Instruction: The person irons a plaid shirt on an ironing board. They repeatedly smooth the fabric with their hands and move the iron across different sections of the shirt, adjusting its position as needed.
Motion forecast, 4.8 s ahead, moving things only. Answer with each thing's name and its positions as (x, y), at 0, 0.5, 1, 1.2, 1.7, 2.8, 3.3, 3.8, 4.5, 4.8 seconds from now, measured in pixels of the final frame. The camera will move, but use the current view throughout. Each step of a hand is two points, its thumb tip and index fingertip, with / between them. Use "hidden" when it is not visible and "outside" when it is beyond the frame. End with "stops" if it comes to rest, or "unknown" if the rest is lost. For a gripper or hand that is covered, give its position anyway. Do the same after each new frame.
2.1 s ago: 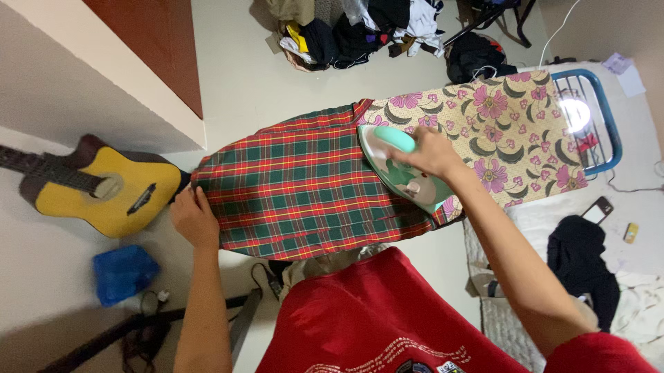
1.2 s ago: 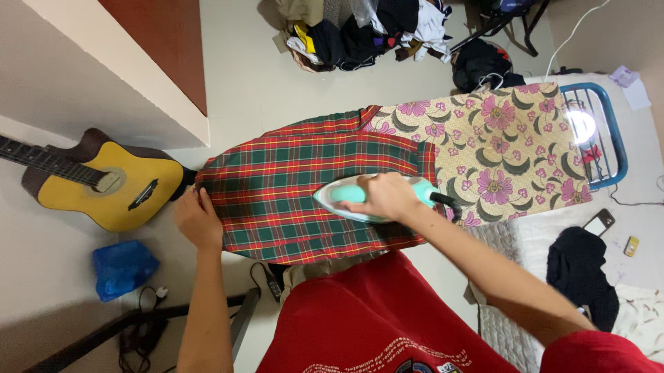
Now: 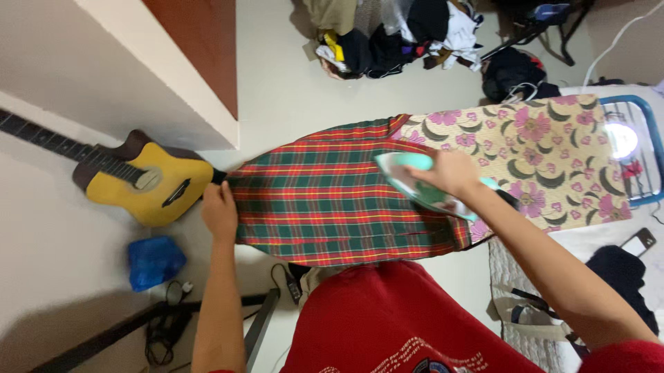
mint green and white iron: (427, 184) (400, 176) (373, 181) (363, 175) (341, 173) (293, 181) (270, 216) (263, 222) (281, 192) (301, 217)
left hand: (225, 183)/(220, 192) (289, 187)/(276, 164) (246, 188)/(215, 185) (227, 194)/(226, 208) (222, 197)/(228, 207) (278, 256)/(269, 248) (308, 252)/(316, 246) (308, 252)/(312, 240) (306, 260)/(264, 248) (306, 260)/(261, 249)
right hand: (406, 176)/(441, 174) (373, 165)/(398, 159) (341, 173)/(369, 167) (330, 177)/(352, 165) (303, 164)/(337, 160) (254, 183)/(284, 166) (237, 232)/(259, 206) (229, 240)/(250, 210) (233, 178)/(268, 162) (268, 233)/(293, 203)

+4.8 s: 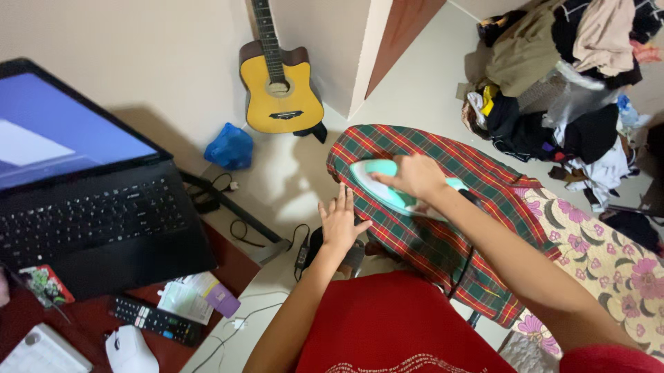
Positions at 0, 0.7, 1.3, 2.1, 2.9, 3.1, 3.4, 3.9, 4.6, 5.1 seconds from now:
mint green and white iron: (405, 188) (486, 236) (512, 245) (518, 248) (595, 304) (607, 303) (624, 308) (624, 308) (604, 301) (588, 288)
left hand: (371, 224)/(347, 188) (385, 178)/(378, 151) (388, 180)/(382, 154) (390, 178)/(384, 151) (388, 178)/(384, 151) (395, 187)/(399, 158) (415, 216)/(430, 188) (454, 240)/(457, 203) (363, 168)/(360, 142) (367, 168)/(364, 143)
right hand: (375, 177)/(405, 173) (467, 218)/(495, 227) (496, 224)/(521, 245) (504, 229)/(529, 251) (614, 269)/(634, 296) (622, 264)/(663, 283) (501, 284)/(537, 304) (541, 324)/(542, 342) (621, 276)/(629, 305) (590, 256)/(619, 271)

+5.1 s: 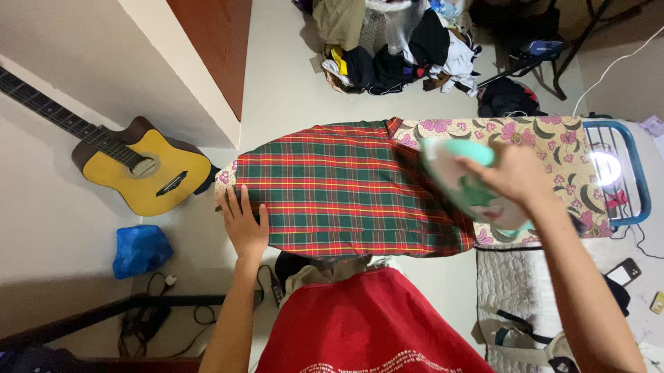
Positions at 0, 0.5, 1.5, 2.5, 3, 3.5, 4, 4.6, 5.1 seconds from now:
mint green and white iron: (477, 183) (336, 196) (274, 197) (291, 198) (350, 162) (400, 171) (434, 227) (529, 184) (543, 176)
left hand: (263, 203)/(245, 184) (244, 214)/(218, 210) (244, 241)/(255, 237) (243, 257)/(237, 256) (282, 193)/(265, 173) (275, 195)/(259, 177) (336, 202)/(330, 176) (331, 206)/(327, 183) (284, 204)/(249, 188)
right hand: (462, 160)/(490, 154) (306, 193)/(328, 175) (254, 212)/(267, 185) (264, 206)/(285, 180) (324, 150)/(349, 143) (376, 148)/(400, 142) (403, 235)/(413, 213) (517, 155)/(540, 165) (476, 213)/(490, 211)

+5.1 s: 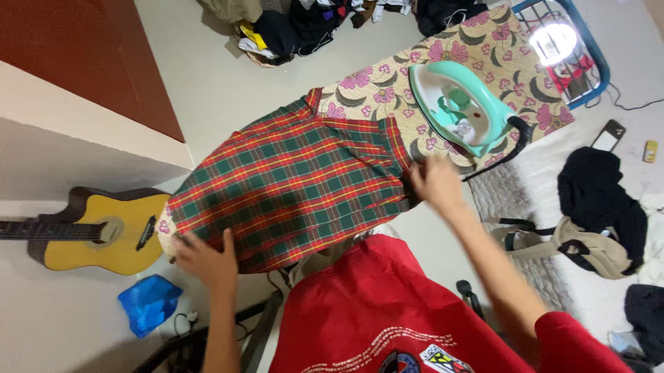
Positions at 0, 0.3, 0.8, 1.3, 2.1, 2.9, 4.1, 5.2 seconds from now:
red and green plaid garment: (294, 189) (284, 187) (274, 189) (276, 202) (241, 216) (228, 229) (261, 219) (306, 190)
left hand: (228, 232)/(185, 231) (244, 260)/(236, 247) (118, 165)/(139, 175) (192, 268)/(195, 268) (249, 239)/(226, 245) (268, 250)/(249, 249) (325, 265)/(319, 266) (281, 220)/(266, 222)
right hand: (413, 166)/(426, 159) (397, 203)/(399, 199) (375, 134)/(377, 142) (366, 224)/(366, 229) (257, 192)/(262, 168) (223, 157)/(228, 158) (278, 149)/(284, 155) (373, 122)/(384, 119)

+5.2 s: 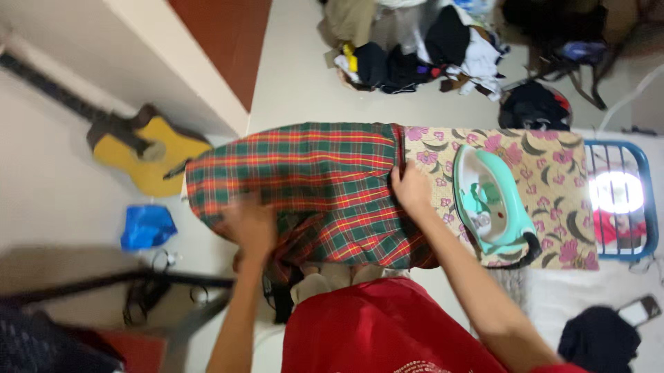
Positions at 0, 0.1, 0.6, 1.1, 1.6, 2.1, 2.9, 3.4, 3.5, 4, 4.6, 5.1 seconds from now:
red and green plaid garment: (311, 195) (303, 191) (319, 192) (311, 193) (309, 192) (302, 184) (301, 187) (302, 196) (302, 196) (293, 195) stops
left hand: (270, 207)/(257, 202) (230, 203)/(197, 193) (247, 179)/(228, 172) (220, 239)/(224, 236) (201, 241)/(207, 231) (289, 257)/(279, 226) (251, 248)/(249, 246) (173, 221)/(170, 218) (181, 216)/(180, 212) (182, 213)/(173, 212) (227, 251)/(226, 235) (192, 218)/(196, 221)
right hand: (396, 167)/(407, 169) (393, 183)/(409, 184) (418, 222)/(422, 230) (414, 264)/(422, 255) (416, 262)/(433, 258) (291, 257)/(284, 235) (278, 227)/(297, 231) (277, 223)/(286, 215) (274, 243)/(270, 230) (248, 226)/(263, 229) (229, 223)/(223, 241) (229, 247)/(233, 257)

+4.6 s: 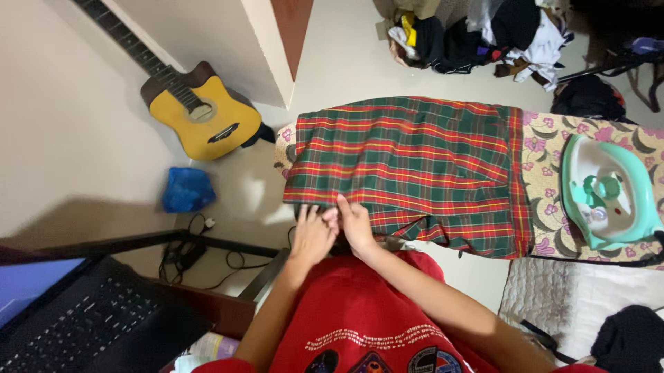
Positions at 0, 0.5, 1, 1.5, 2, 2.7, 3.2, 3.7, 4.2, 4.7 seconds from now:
left hand: (334, 225)/(332, 209) (295, 188)/(294, 191) (287, 209)/(289, 207) (304, 193)/(306, 195) (304, 206)/(295, 195) (301, 187)/(303, 180) (326, 215)/(317, 192) (337, 232)/(335, 216) (340, 216)/(338, 202) (333, 189)/(332, 187)
right hand: (341, 197)/(330, 215) (345, 222)/(345, 232) (499, 193)/(528, 184) (534, 213)/(538, 226) (324, 187)/(322, 181) (312, 199)/(313, 196) (341, 142)/(346, 142) (367, 120)/(370, 123) (326, 160)/(318, 148) (354, 178)/(354, 168)

